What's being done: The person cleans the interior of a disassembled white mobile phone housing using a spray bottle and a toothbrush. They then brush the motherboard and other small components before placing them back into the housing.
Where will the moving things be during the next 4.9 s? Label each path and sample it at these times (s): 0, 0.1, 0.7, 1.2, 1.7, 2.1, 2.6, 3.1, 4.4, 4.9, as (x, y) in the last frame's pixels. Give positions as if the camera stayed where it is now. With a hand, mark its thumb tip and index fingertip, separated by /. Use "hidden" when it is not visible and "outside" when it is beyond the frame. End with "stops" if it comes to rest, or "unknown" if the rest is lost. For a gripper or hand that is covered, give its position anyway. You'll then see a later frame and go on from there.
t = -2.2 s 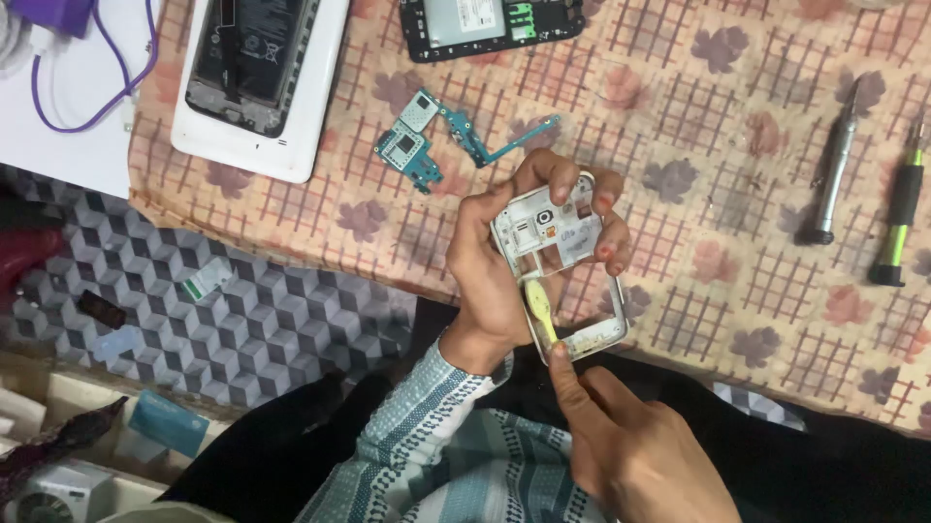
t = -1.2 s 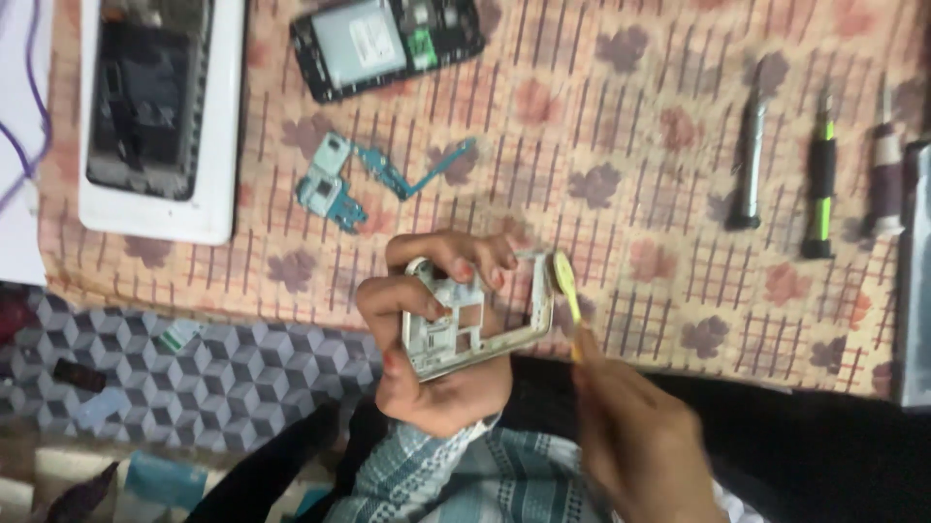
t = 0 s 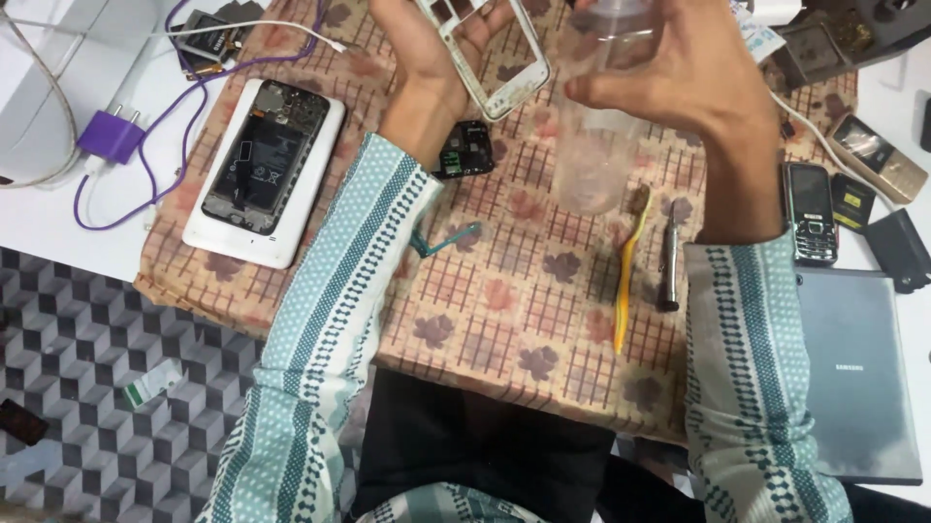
white phone housing frame: (484, 36) (473, 41) (461, 33) (471, 30) (535, 69) (566, 104) (564, 117) (577, 138) (597, 141) (547, 101)
clear spray bottle: (604, 102) (598, 99) (576, 77) (605, 102) (610, 230) (617, 271) (605, 284) (620, 267) (609, 287) (615, 323)
left hand: outside outside outside outside outside outside/(620, 16) (517, 20)/(616, 45) (546, 36)/(629, 70) (577, 62)/(644, 96) (485, 2)/(590, 13)
right hand: (575, 89)/outside (562, 75)/outside (541, 61)/outside (579, 95)/(666, 1) (580, 212)/(623, 121) (588, 244)/(613, 150) (568, 257)/(585, 163) (596, 225)/(631, 125) (587, 244)/(602, 155) (573, 272)/(580, 193)

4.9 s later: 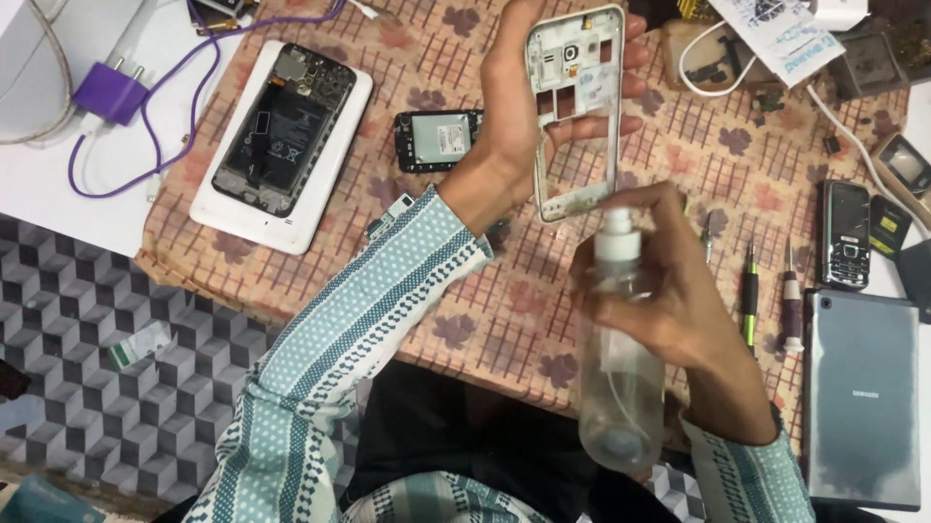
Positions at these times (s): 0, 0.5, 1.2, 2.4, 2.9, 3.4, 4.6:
white phone housing frame: (576, 113) (556, 133) (539, 211) (567, 218) (543, 214) (553, 230) (543, 275)
yellow toothbrush: (653, 352) (653, 352) (653, 352) (555, 239) (567, 220) (695, 232) (739, 272)
clear spray bottle: (621, 346) (820, 167) (782, 101) stops
left hand: (522, 4)/(629, 25) (507, 28)/(608, 51) (467, 138)/(556, 124) (513, 149)/(603, 171) (465, 145)/(573, 144) (472, 157)/(567, 158) (467, 259)/(546, 263)
right hand: (589, 296)/(604, 215) (813, 158)/outside (731, 215)/(761, 214) (566, 296)/(557, 258) (584, 252)/(591, 231) (695, 254)/(717, 242) (842, 230)/(876, 202)

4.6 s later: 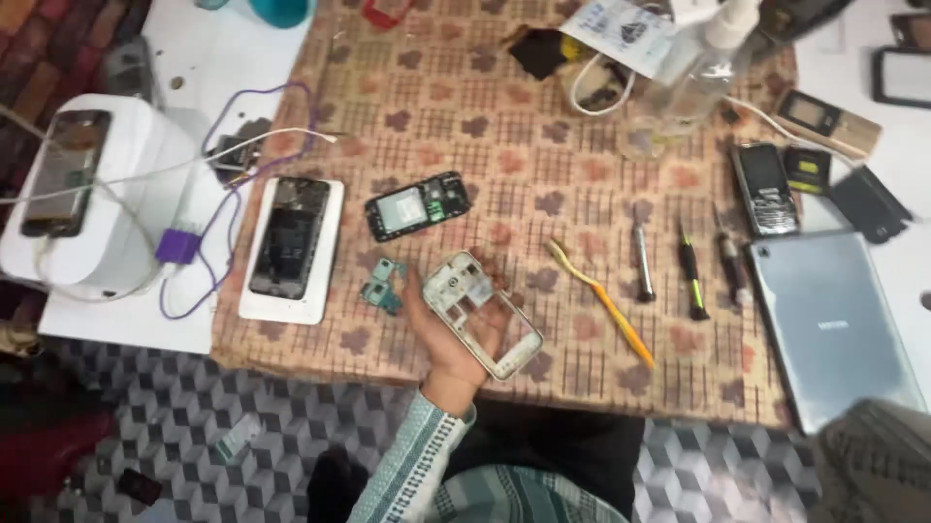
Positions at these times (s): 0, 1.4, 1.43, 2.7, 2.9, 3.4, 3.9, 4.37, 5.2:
white phone housing frame: (482, 314) (471, 301) (470, 299) (463, 300) (463, 304) (467, 307) (465, 304) (461, 302) (472, 307)
yellow toothbrush: (601, 296) (457, 316) (451, 326) (456, 346) (471, 357) (483, 369) (454, 324) (454, 324) (492, 315)
left hand: (421, 316)/(482, 304) (402, 259)/(483, 235) (403, 258)/(484, 236) (412, 256)/(478, 247) (412, 257)/(479, 247) (414, 261)/(480, 247) (419, 265)/(481, 250) (415, 271)/(471, 250) (424, 270)/(481, 251)
right hand: (665, 251)/(681, 228) (475, 345)/(465, 325) (471, 348)/(462, 328) (485, 379)/(476, 368) (487, 377)/(479, 368) (502, 395)/(494, 380) (483, 348)/(476, 336) (485, 353)/(478, 351) (506, 352)/(502, 349)

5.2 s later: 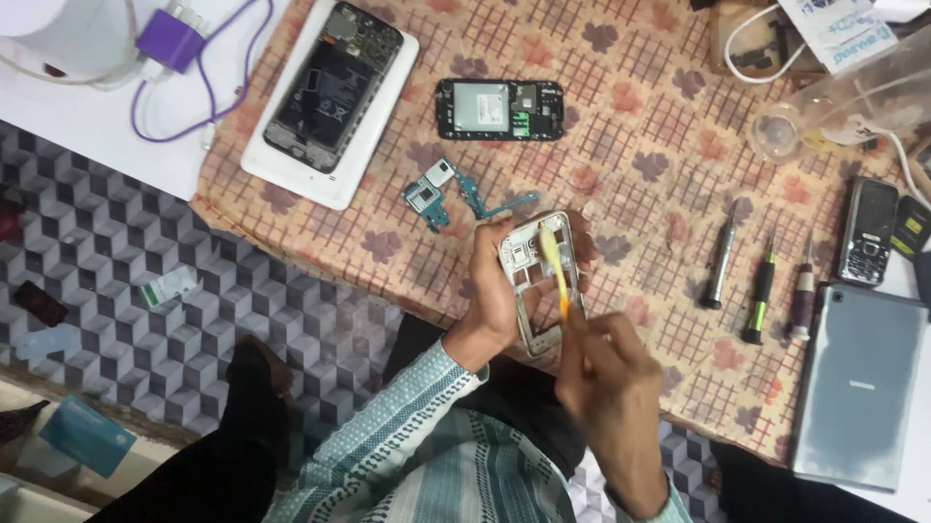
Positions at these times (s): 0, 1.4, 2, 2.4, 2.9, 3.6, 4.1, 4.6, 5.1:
yellow toothbrush: (563, 301) (675, 295) (668, 311) (604, 313) (576, 273) (577, 300) (577, 300) (558, 324) (582, 310)
left hand: (501, 218)/(575, 221) (484, 201)/(570, 210) (481, 204)/(565, 211) (482, 204)/(565, 211) (482, 218)/(564, 219) (497, 229)/(581, 234) (494, 228)/(574, 227) (487, 223)/(571, 224) (494, 227)/(577, 230)
right hand: (559, 344)/(556, 339) (658, 310)/(664, 303) (646, 341)/(649, 317) (611, 321)/(609, 304) (578, 299)/(584, 277) (579, 325)/(586, 306) (576, 329)/(584, 307) (571, 346)/(575, 325) (574, 340)/(575, 317)

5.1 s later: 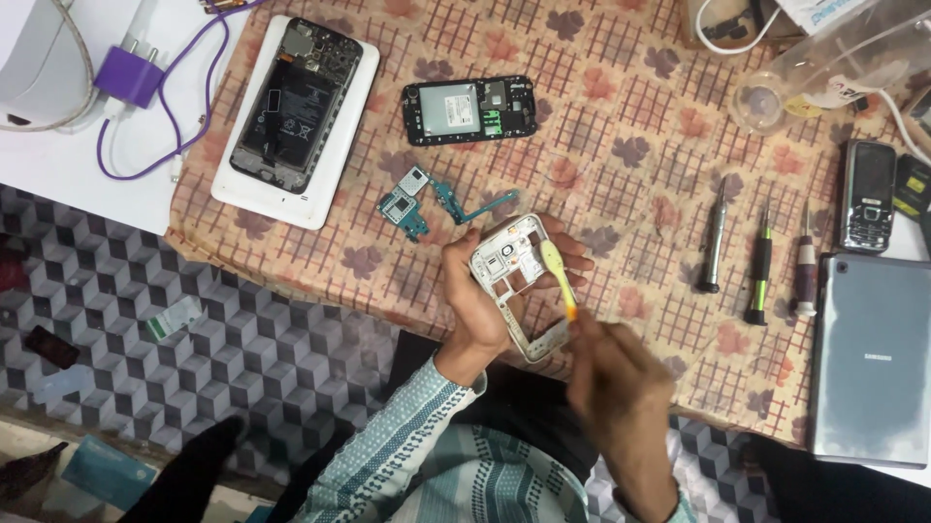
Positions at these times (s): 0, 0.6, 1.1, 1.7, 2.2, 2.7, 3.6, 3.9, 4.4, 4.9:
white phone housing frame: (525, 286) (532, 291) (509, 272) (555, 272) (590, 296) (590, 295) (584, 261) (550, 253) (544, 292) (545, 290)
yellow toothbrush: (570, 309) (568, 296) (620, 283) (675, 301) (710, 309) (715, 309) (705, 322) (703, 324) (750, 268) (779, 327)
silver screwdriver: (713, 243) (713, 243) (713, 243) (713, 243) (713, 243) (713, 243) (713, 243) (713, 243) (713, 243) (654, 266)
left hand: (472, 235)/(557, 228) (482, 236)/(566, 235) (436, 219)/(515, 205) (473, 225)/(521, 215) (529, 248)/(564, 260) (540, 250)/(560, 266) (539, 263)/(529, 173) (488, 231)/(496, 151) (505, 227)/(566, 191) (516, 229)/(572, 197)
right hand: (566, 341)/(564, 317) (574, 331)/(578, 307) (586, 299)/(591, 293) (627, 302)/(622, 291) (662, 301)/(649, 294) (667, 302)/(653, 294) (639, 324)/(637, 278) (617, 320)/(616, 277) (689, 268)/(736, 255) (680, 296)/(680, 288)

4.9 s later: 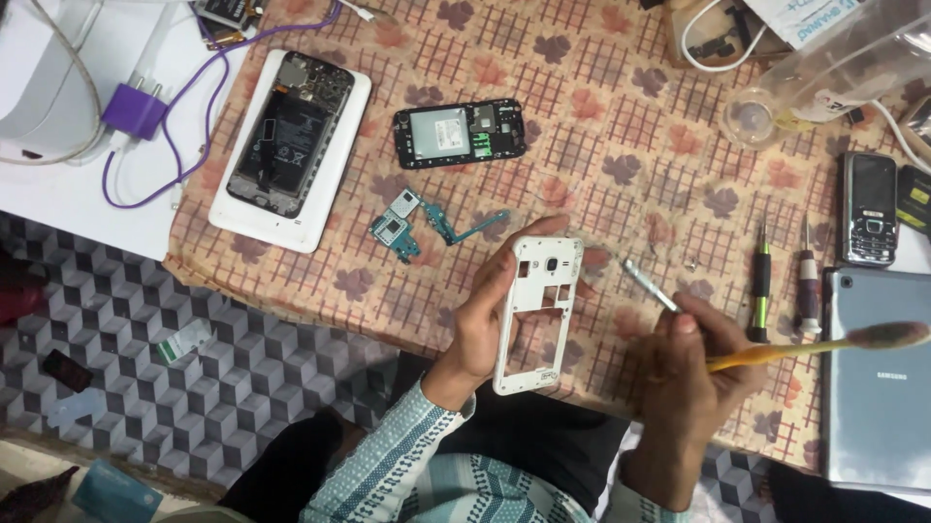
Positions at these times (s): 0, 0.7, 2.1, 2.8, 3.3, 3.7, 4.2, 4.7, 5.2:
white phone housing frame: (538, 315) (550, 293) (541, 283) (515, 300) (516, 303) (515, 302) (519, 309) stops
yellow toothbrush: (786, 350) (761, 346) (752, 291) (526, 322) (521, 319) (505, 351) (525, 359) (532, 358) (557, 336)
silver screwdriver: (652, 288) (652, 324) (677, 270) (663, 270) stops
left hand: (505, 256)/(564, 219) (552, 273)/(561, 243) (485, 239)/(534, 203) (459, 236)/(535, 220) (465, 238)/(549, 228) (465, 236)/(548, 228) (465, 237)/(550, 231) (462, 242)/(549, 232) (467, 247)/(551, 236)
right hand: (680, 318)/(681, 310) (669, 334)/(659, 316) (680, 287)/(720, 281) (534, 357)/(530, 321) (531, 372)/(527, 332) (514, 399)/(513, 350) (532, 389)/(528, 347) (545, 391)/(539, 344) (560, 377)/(561, 338)

